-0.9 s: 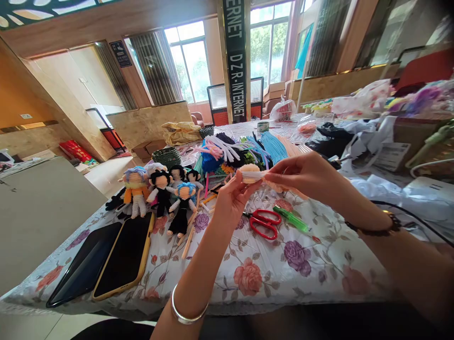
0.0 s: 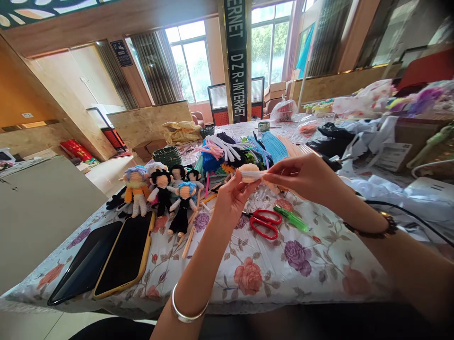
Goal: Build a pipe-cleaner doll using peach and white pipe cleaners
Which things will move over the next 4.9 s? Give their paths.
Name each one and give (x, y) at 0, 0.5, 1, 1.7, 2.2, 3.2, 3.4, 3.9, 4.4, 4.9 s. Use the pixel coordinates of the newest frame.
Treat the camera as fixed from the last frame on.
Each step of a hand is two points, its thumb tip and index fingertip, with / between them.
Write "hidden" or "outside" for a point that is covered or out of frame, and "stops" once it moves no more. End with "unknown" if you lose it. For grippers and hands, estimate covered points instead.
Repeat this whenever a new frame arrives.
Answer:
peach pipe-cleaner doll: (249, 172) (250, 172) (250, 172) (249, 172) (250, 172) (258, 172) (250, 169) (218, 175) (209, 187) (200, 200)
white pipe cleaner: (254, 175) (255, 174) (255, 175) (254, 175) (255, 175) (256, 166) (258, 166) (258, 189) (260, 196) (249, 194)
left hand: (238, 170)/(245, 166) (242, 171)/(245, 164) (243, 172)/(245, 165) (241, 171)/(246, 166) (242, 171)/(244, 162) (266, 184)/(249, 170) (257, 175)/(241, 164) (210, 174)/(207, 169) (210, 176)/(193, 170) (228, 174)/(225, 165)
right hand: (261, 178)/(267, 182) (266, 174)/(269, 177) (268, 175)/(268, 177) (266, 175)/(267, 176) (267, 174)/(267, 177) (271, 169)/(268, 174) (270, 168)/(269, 173) (274, 195)/(278, 203) (278, 207)/(277, 214) (275, 196)/(268, 207)

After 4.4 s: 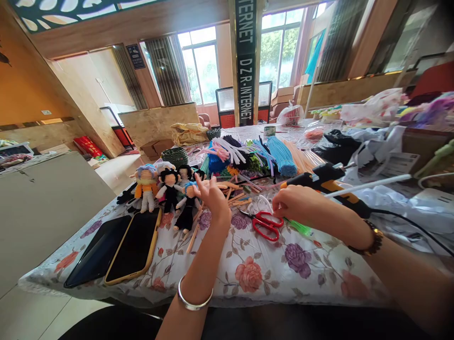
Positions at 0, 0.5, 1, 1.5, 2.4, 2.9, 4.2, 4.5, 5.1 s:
peach pipe-cleaner doll: (216, 187) (207, 198) stops
white pipe cleaner: (263, 198) (253, 196) (260, 183) (257, 196) (245, 198) (241, 213) (229, 243) stops
red-handled scissors: (265, 224) (265, 224) (265, 224) (265, 224) (271, 225) (274, 192) (275, 194) stops
left hand: (216, 177)/(200, 170) (233, 175)/(231, 167) (257, 177)/(256, 181) (223, 171)/(228, 175) (210, 171)/(210, 174) (231, 173)/(230, 178) (247, 186)/(247, 186) (247, 188)/(247, 188) (244, 191)/(244, 189)
right hand: (280, 209)/(279, 216) (278, 199)/(271, 209) (265, 185)/(268, 190) (261, 193)/(260, 193) (274, 227)/(282, 228) (272, 191)/(277, 202) (265, 200)/(276, 202) stops

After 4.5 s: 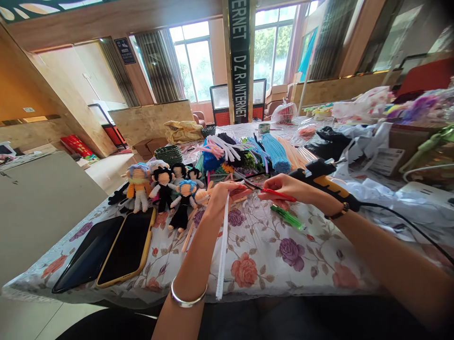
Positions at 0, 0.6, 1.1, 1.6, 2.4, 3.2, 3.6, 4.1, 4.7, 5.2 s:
white pipe cleaner: (224, 241) (224, 244) (225, 241) (240, 223) (232, 241) (236, 239) (186, 231) (184, 231) (181, 226) (181, 227)
red-handled scissors: (270, 192) (270, 193) (260, 197) (262, 190) (265, 177) (264, 179) (271, 189) (273, 193) stops
left hand: (242, 186)/(242, 185) (239, 189)/(239, 186) (233, 188)/(234, 187) (233, 175)/(233, 178) (244, 181)/(245, 182) (248, 188)/(246, 186) (244, 191)/(239, 191) stops
right hand: (261, 197)/(271, 200) (261, 200)/(272, 201) (251, 203)/(260, 203) (252, 181)/(260, 195) (255, 186)/(260, 178) (254, 185)/(257, 177) (261, 198)/(271, 194) (263, 201)/(274, 194) stops

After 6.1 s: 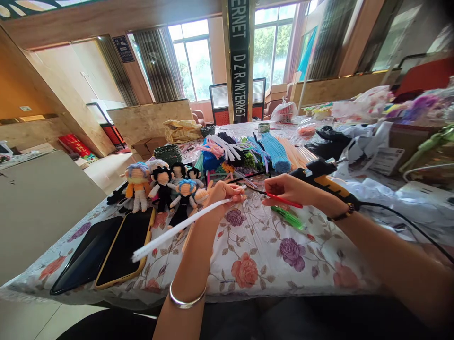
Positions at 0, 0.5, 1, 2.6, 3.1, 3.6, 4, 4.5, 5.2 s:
white pipe cleaner: (184, 225) (189, 176) (200, 173) (220, 176) (261, 160) (251, 161) (253, 161) (266, 158) (258, 158)
red-handled scissors: (274, 196) (262, 202) (262, 202) (258, 198) (259, 215) (254, 207) (254, 202) stops
left hand: (241, 194)/(237, 194) (234, 190)/(232, 190) (234, 190)/(235, 190) (222, 176)/(220, 178) (222, 177)/(219, 173) (233, 172)/(225, 175) (237, 175)/(231, 177) stops
right hand: (263, 207)/(278, 198) (250, 208)/(263, 211) (257, 205)/(272, 217) (250, 195)/(260, 207) (253, 212)/(266, 224) (248, 199)/(253, 216) (250, 190)/(252, 212) stops

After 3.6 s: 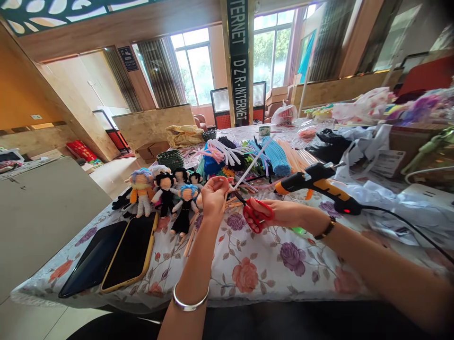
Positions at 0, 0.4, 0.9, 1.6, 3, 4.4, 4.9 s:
white pipe cleaner: (250, 166) (252, 167) (264, 163) (257, 163) (256, 165) (247, 165) (246, 170)
left hand: (233, 178)/(225, 180) (237, 180)/(231, 182) (238, 180)/(231, 182) (236, 179)/(231, 181) (236, 181)/(231, 182) (232, 190)/(231, 188) (232, 191)/(232, 188)
right hand: (247, 204)/(253, 221) (249, 195)/(252, 217) (250, 194)/(253, 216) (250, 194)/(253, 216) (247, 198)/(252, 216) (238, 203)/(251, 217) (244, 208)/(251, 218)

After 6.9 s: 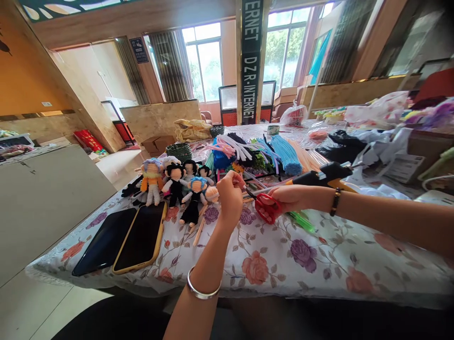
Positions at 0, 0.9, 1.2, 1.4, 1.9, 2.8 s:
white pipe cleaner: (267, 190) (266, 188) (258, 185) (258, 189) (259, 188) (258, 194)
red-handled scissors: (263, 204) (259, 229) stops
left hand: (240, 185)/(242, 184) (246, 180)/(243, 174) (261, 185)/(252, 178) (263, 187)/(253, 179) (264, 178)/(259, 183) (255, 184)/(253, 175)
right hand: (263, 200)/(268, 202) (257, 205)/(263, 218) (260, 189)/(260, 195) (262, 188)/(263, 192) (262, 195)/(261, 198) (262, 199)/(261, 201)

